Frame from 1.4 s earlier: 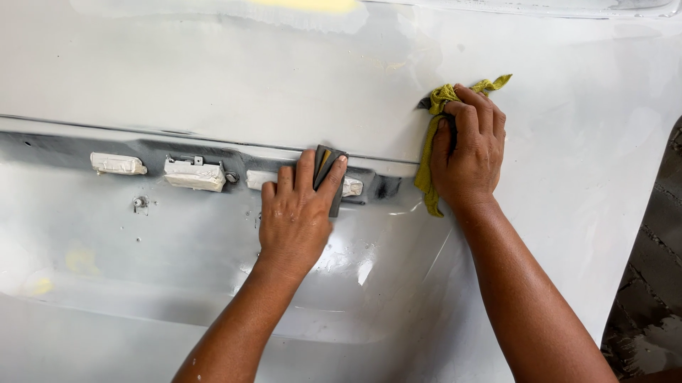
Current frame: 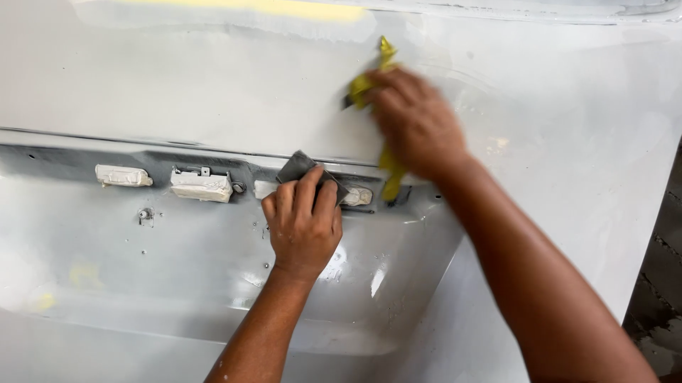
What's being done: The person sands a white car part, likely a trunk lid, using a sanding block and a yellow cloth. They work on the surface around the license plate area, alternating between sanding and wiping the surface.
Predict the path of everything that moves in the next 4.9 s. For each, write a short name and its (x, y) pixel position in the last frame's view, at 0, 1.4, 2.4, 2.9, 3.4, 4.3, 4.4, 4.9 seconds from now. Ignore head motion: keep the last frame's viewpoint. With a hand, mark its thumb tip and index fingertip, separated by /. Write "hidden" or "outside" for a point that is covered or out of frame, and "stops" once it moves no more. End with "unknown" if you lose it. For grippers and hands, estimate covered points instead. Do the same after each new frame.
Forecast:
dark gray sanding block: (311, 179) (275, 173) (216, 158) (241, 169) (254, 175) (169, 170) (239, 179) (269, 193)
yellow cloth: (378, 106) (439, 82) (374, 75) (327, 85) (324, 92) (327, 90) (324, 92) (381, 92)
left hand: (329, 198)/(327, 182) (297, 190)/(294, 164) (239, 177)/(233, 148) (250, 187)/(252, 162) (266, 195)/(270, 171) (194, 183)/(187, 159) (258, 196)/(257, 173) (294, 213)/(285, 185)
right hand: (376, 109)/(371, 95) (442, 86)/(445, 69) (378, 81)/(380, 61) (329, 92)/(330, 72) (328, 95)/(330, 78) (331, 93)/(334, 75) (327, 94)/(329, 78) (383, 94)/(386, 78)

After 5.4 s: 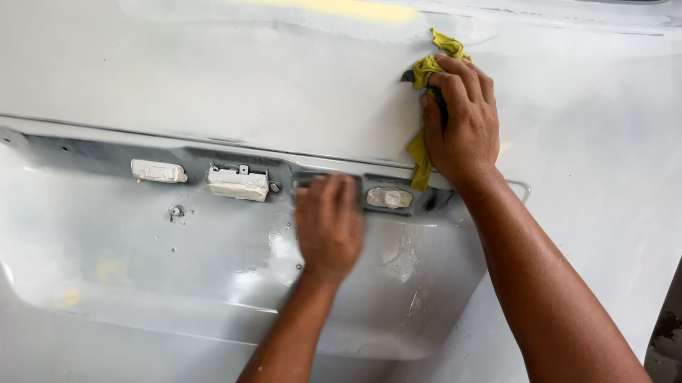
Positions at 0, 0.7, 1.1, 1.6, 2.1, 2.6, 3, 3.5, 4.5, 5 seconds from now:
dark gray sanding block: (329, 187) (298, 173) (309, 183) (330, 189) (344, 205) (375, 203) (373, 210) (368, 193) (366, 168) (379, 164)
yellow cloth: (426, 90) (429, 87) (430, 87) (428, 88) (430, 89) (428, 88) (425, 90) (428, 87) (464, 95) (468, 94)
left hand: (355, 203)/(346, 177) (321, 191)/(309, 160) (329, 201)/(320, 176) (357, 205)/(344, 183) (347, 205)/(343, 194) (375, 220)/(369, 196) (373, 218)/(369, 203) (367, 209)/(363, 187) (362, 178)/(369, 165) (372, 170)/(367, 167)
right hand: (428, 98)/(433, 82) (432, 93)/(436, 78) (433, 93)/(437, 77) (432, 95)/(436, 80) (432, 96)/(436, 81) (431, 96)/(434, 81) (426, 98)/(431, 83) (431, 96)/(435, 80) (468, 101)/(471, 89) (473, 99)/(475, 87)

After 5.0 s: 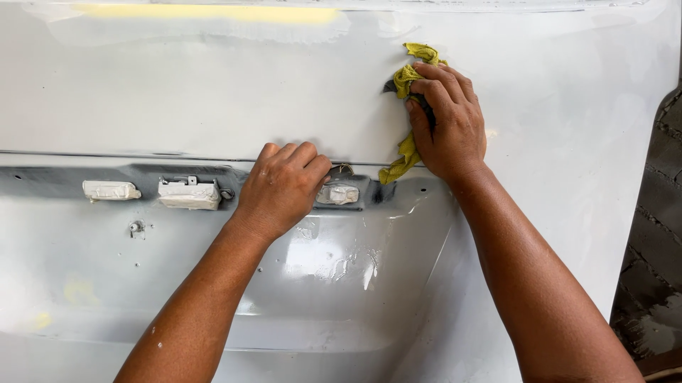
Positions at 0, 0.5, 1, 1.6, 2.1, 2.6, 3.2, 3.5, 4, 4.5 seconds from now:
dark gray sanding block: (330, 172) (328, 177) (342, 178) (357, 172) (338, 177) (328, 181) (334, 174) (362, 180) (361, 180) (332, 177)
yellow cloth: (407, 97) (409, 99) (411, 94) (382, 151) (395, 149) stops
left hand: (324, 178)/(320, 177) (325, 176)/(332, 176) (327, 167)/(331, 176) (346, 171)/(350, 175) (342, 180)/(330, 175) (322, 177)/(315, 177) (324, 177)/(320, 176) (359, 183)/(347, 181) (354, 183)/(346, 181) (330, 187)/(319, 179)
right hand: (412, 101)/(413, 90) (413, 104)/(416, 93) (415, 103)/(418, 86) (378, 156)/(383, 141) (395, 150)/(399, 135) (386, 152)/(388, 133) (389, 151)/(393, 134) stops

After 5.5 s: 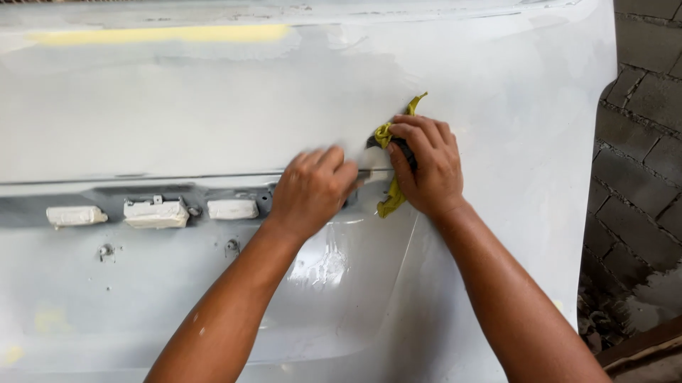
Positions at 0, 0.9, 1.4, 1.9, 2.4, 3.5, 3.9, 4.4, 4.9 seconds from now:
dark gray sanding block: (355, 182) (360, 196) (359, 194) (352, 213) (362, 194) (347, 207) (342, 200) (362, 188) (365, 214)
left hand: (359, 184)/(343, 180) (367, 200)/(347, 207) (372, 197)/(348, 208) (363, 213)/(340, 226) (374, 196)/(352, 204) (357, 207)/(335, 218) (339, 204)/(333, 212) (364, 185)/(352, 192) (372, 212)/(358, 218)

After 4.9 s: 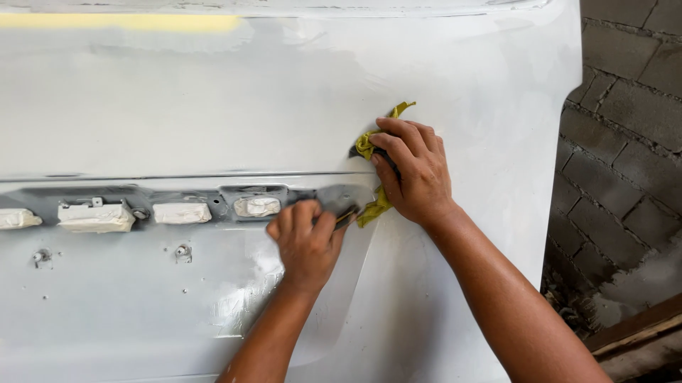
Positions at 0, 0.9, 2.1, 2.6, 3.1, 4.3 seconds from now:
dark gray sanding block: (341, 219) (347, 201) (362, 187) (360, 203) (361, 187) (359, 179)
yellow cloth: (370, 154) (391, 154) (402, 156) (400, 156) stops
left hand: (348, 218)/(333, 224) (354, 208)/(357, 193) (359, 189)/(347, 169) (374, 193)/(357, 195) (374, 186)/(356, 184) (367, 171)/(347, 172)
right hand: (377, 156)/(374, 138) (397, 153)/(398, 138) stops

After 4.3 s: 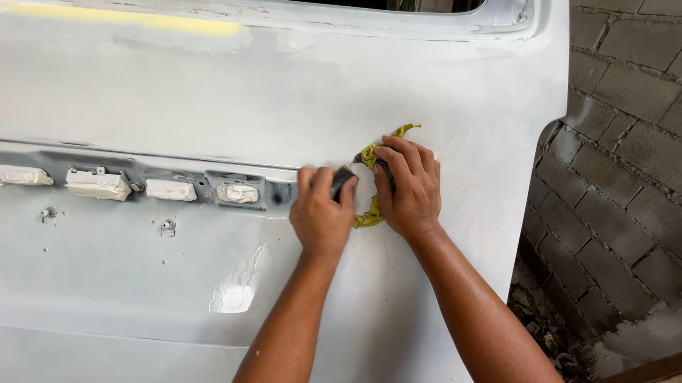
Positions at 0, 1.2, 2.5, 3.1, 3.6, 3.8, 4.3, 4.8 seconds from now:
dark gray sanding block: (340, 183) (329, 171) (259, 170) (355, 225) (355, 227) (367, 200) (286, 314) (319, 235)
yellow cloth: (374, 165) (374, 163) (378, 165) (378, 166) (377, 167) (378, 167) (298, 271) (352, 203)
left hand: (348, 176)/(329, 175) (334, 169)/(324, 167) (272, 174)/(263, 167) (350, 236)/(355, 215) (349, 238)/(355, 215) (360, 214)/(366, 190) (293, 329)/(293, 303) (353, 276)/(327, 231)
right hand: (378, 166)/(379, 152) (378, 165)/(379, 150) (381, 165)/(382, 151) (382, 167)/(383, 153) (380, 167)/(381, 153) (382, 168)/(382, 153) (305, 298)/(297, 287) (355, 205)/(356, 189)

